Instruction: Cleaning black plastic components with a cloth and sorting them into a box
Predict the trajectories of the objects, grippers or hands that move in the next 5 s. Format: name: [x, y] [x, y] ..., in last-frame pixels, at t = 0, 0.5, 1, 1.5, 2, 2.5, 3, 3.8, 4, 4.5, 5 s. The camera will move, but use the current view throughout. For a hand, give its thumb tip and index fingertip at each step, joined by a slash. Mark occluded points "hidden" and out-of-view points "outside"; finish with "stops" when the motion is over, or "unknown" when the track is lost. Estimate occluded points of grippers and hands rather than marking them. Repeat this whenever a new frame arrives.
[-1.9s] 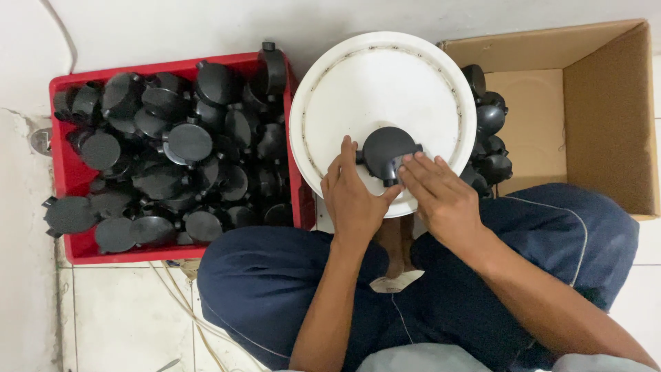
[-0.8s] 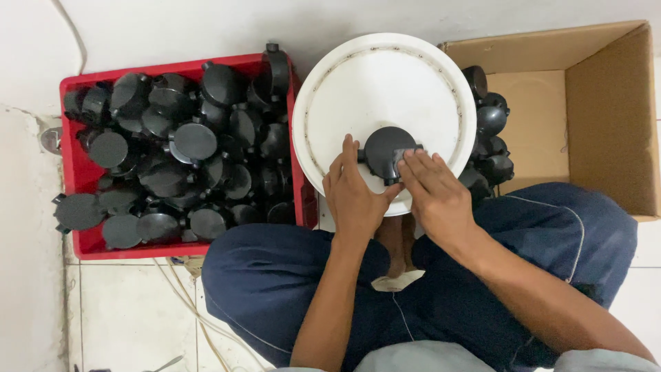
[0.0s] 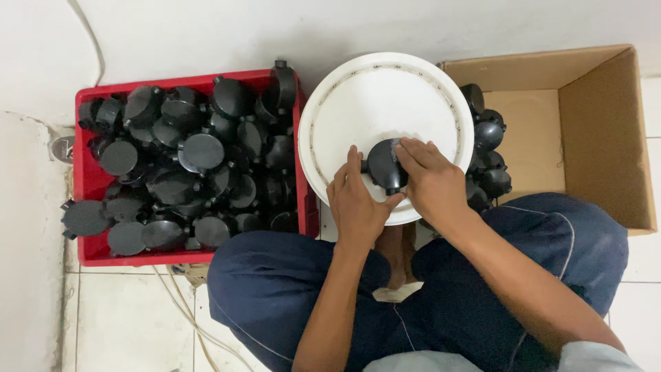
round black plastic component: [391, 164] [391, 163] [393, 163] [394, 163] [393, 161] [393, 163] [394, 162] [393, 163] [394, 162] [402, 161] [401, 152]
small blue patterned cloth: [400, 148] [409, 163] [389, 180] [379, 166] [377, 156] [397, 145] [407, 163] [404, 151] [386, 167] [445, 157] [437, 138]
left hand: [401, 198]/[352, 148] [400, 197]/[352, 146] [392, 192]/[356, 145] [395, 195]/[356, 149] [395, 196]/[356, 148] [399, 197]/[357, 148] [402, 197]/[367, 151] [403, 196]/[363, 150] [398, 193]/[361, 150] [402, 183]/[383, 153] [404, 171]/[374, 149]
right hand: [413, 165]/[396, 149] [423, 180]/[406, 166] [404, 203]/[387, 188] [391, 184]/[375, 170] [390, 171]/[372, 162] [406, 168]/[389, 152] [421, 182]/[404, 166] [413, 170]/[399, 154] [395, 190]/[379, 177] [455, 160]/[453, 142] [445, 143]/[443, 127]

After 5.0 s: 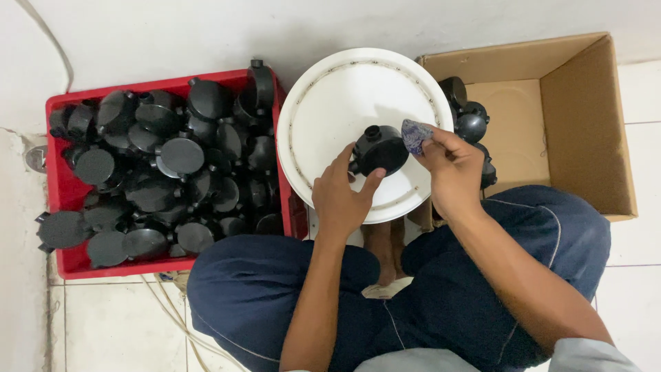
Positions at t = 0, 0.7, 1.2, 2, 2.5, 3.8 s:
small blue patterned cloth: [415, 136] [403, 145] [388, 152] [366, 142] [372, 133] [369, 156]
right hand: [423, 141]/[420, 125] [419, 158]/[406, 141] [400, 169]/[386, 155] [377, 161]/[362, 151] [385, 154]/[369, 144] [377, 177]/[361, 164]

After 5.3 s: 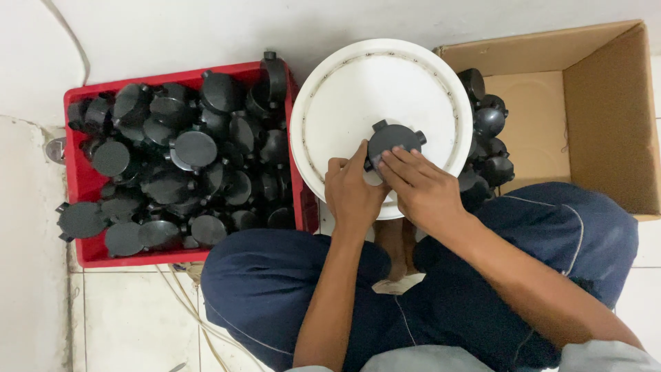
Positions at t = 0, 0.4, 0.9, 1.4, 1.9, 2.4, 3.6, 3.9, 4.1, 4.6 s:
round black plastic component: [393, 150] [394, 150] [394, 149] [396, 150] [385, 155] [404, 160] [400, 154] [402, 156] [406, 157] [398, 154]
small blue patterned cloth: [388, 159] [396, 154] [384, 155] [427, 145] [429, 153] [416, 149] [414, 172] [414, 152] [419, 153] [396, 175]
left hand: [391, 177]/[363, 144] [394, 180]/[362, 144] [391, 179]/[363, 144] [407, 181]/[367, 139] [382, 172]/[356, 137] [404, 177]/[391, 146] [394, 173]/[380, 144] [396, 173]/[385, 147] [398, 173]/[391, 150] [389, 175]/[377, 148]
right hand: [396, 177]/[380, 166] [409, 168]/[393, 159] [397, 169]/[381, 158] [444, 156]/[430, 143] [438, 159]/[434, 152] [431, 156]/[414, 147] [428, 180]/[409, 173] [428, 167]/[411, 151] [431, 165]/[416, 147] [415, 184]/[392, 175]

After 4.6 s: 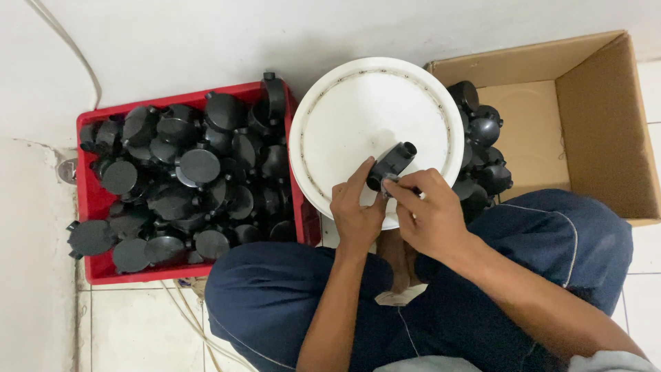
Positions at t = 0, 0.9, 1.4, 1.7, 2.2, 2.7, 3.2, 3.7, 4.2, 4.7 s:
round black plastic component: [391, 165] [388, 174] [390, 176] [391, 174] [384, 171] [387, 177] [393, 181] [391, 176] [389, 178] [388, 186]
small blue patterned cloth: [389, 185] [405, 167] [414, 162] [404, 176] [409, 191] [410, 173] [414, 164] [414, 169] [411, 172] [409, 163]
left hand: [384, 185]/[371, 160] [395, 185]/[375, 161] [398, 185]/[376, 162] [396, 184]/[376, 162] [390, 181]/[371, 155] [398, 189]/[379, 159] [398, 188]/[386, 162] [398, 185]/[382, 162] [396, 189]/[378, 165] [407, 192]/[387, 166]
right hand: [408, 193]/[385, 186] [417, 180]/[399, 171] [427, 176]/[414, 161] [414, 186]/[396, 173] [425, 195]/[407, 187] [428, 183]/[409, 171] [429, 176]/[412, 165] [428, 177]/[407, 169] [425, 177]/[405, 170] [422, 172]/[407, 158]

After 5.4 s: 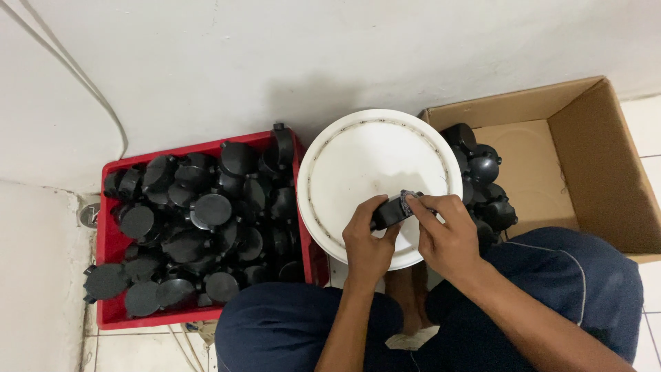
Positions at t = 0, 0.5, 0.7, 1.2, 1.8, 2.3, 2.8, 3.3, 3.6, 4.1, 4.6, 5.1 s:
round black plastic component: [393, 211] [387, 213] [388, 212] [390, 217] [389, 218] [389, 218] [386, 219] [394, 220] [391, 218] [392, 217] [392, 224] [403, 231]
small blue patterned cloth: [410, 200] [409, 198] [426, 215] [432, 209] [419, 217] [431, 229] [443, 205] [421, 222] [420, 224] [434, 225] [433, 210] [446, 223]
left hand: [399, 221]/[385, 196] [398, 220]/[376, 203] [393, 223]/[381, 198] [398, 227]/[383, 206] [390, 223]/[385, 203] [385, 222]/[393, 210] [392, 225]/[375, 210] [395, 227]/[394, 208] [388, 223]/[397, 210] [389, 223]/[396, 210] [399, 234]/[378, 219] [396, 234]/[397, 235]
right hand: [423, 210]/[407, 201] [425, 209]/[409, 197] [436, 215]/[423, 211] [430, 213]/[424, 200] [431, 221]/[414, 211] [429, 226]/[417, 223] [442, 207]/[436, 202] [435, 220]/[415, 212] [428, 226]/[411, 224] [437, 220]/[434, 216] [439, 208]/[423, 201] [443, 218]/[433, 215]

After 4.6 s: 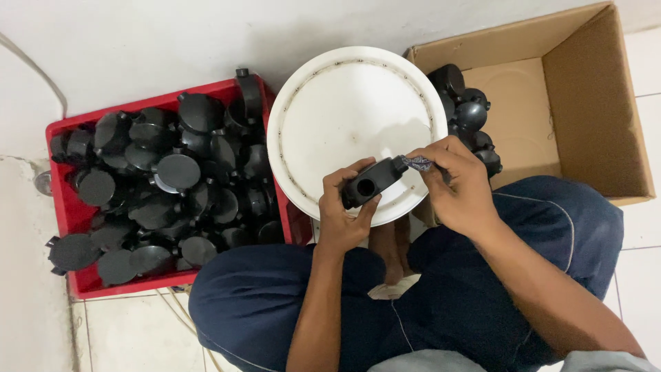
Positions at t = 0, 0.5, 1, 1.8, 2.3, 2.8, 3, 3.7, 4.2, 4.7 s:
round black plastic component: [373, 181] [385, 188] [382, 170] [377, 166] [380, 165] [376, 164] [376, 163] [377, 163] [378, 175] [377, 160]
small blue patterned cloth: [418, 163] [432, 177] [397, 168] [386, 176] [380, 179] [364, 153] [381, 174] [386, 174] [394, 153] [389, 143]
left hand: [381, 192]/[357, 177] [378, 191]/[379, 193] [392, 196]/[388, 171] [385, 199]/[334, 146] [380, 194]/[334, 149] [384, 195]/[331, 146] [383, 195]/[332, 145] [386, 194]/[335, 142] [355, 167]/[360, 192] [380, 180]/[345, 148]
right hand: [425, 161]/[407, 154] [429, 171]/[418, 168] [411, 170]/[393, 162] [400, 190]/[384, 181] [385, 194]/[370, 195] [369, 164]/[356, 164] [389, 186]/[375, 187] [398, 184]/[380, 184] [410, 159]/[392, 145] [401, 151]/[386, 141]

